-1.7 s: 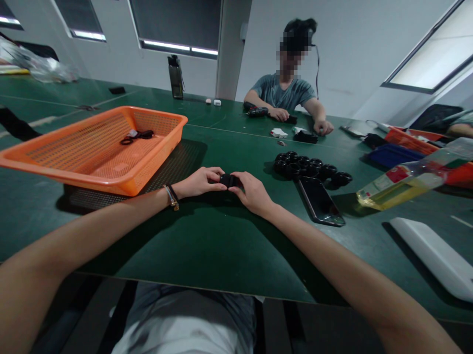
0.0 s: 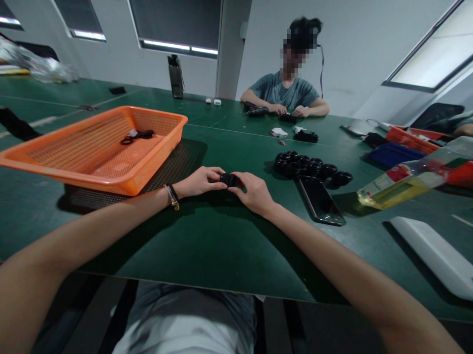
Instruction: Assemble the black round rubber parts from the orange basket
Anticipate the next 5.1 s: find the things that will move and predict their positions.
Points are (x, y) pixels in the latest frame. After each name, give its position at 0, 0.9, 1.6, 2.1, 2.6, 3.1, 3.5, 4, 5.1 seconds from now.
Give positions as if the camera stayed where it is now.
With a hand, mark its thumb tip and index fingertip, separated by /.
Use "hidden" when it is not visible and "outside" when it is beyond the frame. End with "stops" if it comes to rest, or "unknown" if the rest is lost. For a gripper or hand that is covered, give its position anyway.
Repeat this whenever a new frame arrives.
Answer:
left hand: (226, 187)/(222, 192) (227, 187)/(222, 192) (228, 177)/(227, 179) (229, 182)/(228, 185) (229, 182)/(227, 187) (229, 180)/(229, 181) (228, 180)/(226, 186) (228, 181)/(226, 188) (227, 175)/(226, 175)

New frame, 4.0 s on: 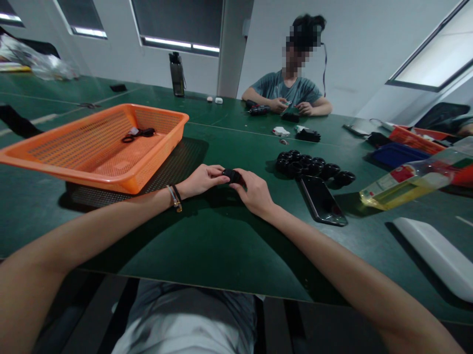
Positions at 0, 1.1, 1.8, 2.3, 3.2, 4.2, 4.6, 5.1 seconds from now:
black round rubber assembly: (232, 176) (235, 175) (264, 168) (275, 170) hidden (286, 171) stops
left hand: (230, 180)/(227, 187) (228, 174)/(227, 175) (221, 164)/(219, 172) (225, 176)/(227, 175) (227, 176)/(223, 177) (156, 146)/(166, 140) (171, 140)/(170, 140) (173, 146)/(167, 145)
right hand: (230, 182)/(229, 173) (232, 183)/(234, 172) (258, 169)/(262, 163) (269, 167)/(274, 164) (263, 171)/(260, 166) (288, 174)/(284, 169) (294, 172)/(290, 169) (301, 172)/(294, 171)

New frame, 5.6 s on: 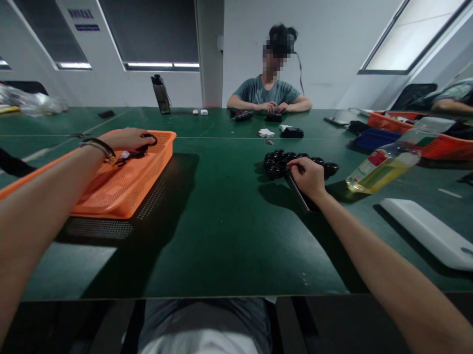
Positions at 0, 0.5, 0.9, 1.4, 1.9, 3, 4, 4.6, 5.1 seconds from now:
black round rubber part: (140, 149) (174, 150) (209, 183) (213, 187) (212, 183) (218, 184) (220, 177) stops
black round rubber part: (150, 140) (186, 144) (218, 180) (227, 184) (227, 187) (240, 182) (233, 177) (232, 178) (232, 181)
left hand: (159, 142)/(151, 148) (189, 150)/(183, 148) (214, 188)/(213, 181) (218, 196)/(217, 181) (212, 190)/(216, 178) (224, 191)/(225, 180) (223, 182)/(224, 170) (226, 185)/(226, 176) (226, 187)/(226, 177)
right hand: (293, 167)/(285, 169) (270, 162)/(263, 164) (220, 175)/(213, 180) (221, 191)/(221, 183) (220, 194)/(222, 179) (234, 183)/(232, 178) (235, 180)/(232, 174) (234, 183)/(230, 175) (234, 187)/(229, 175)

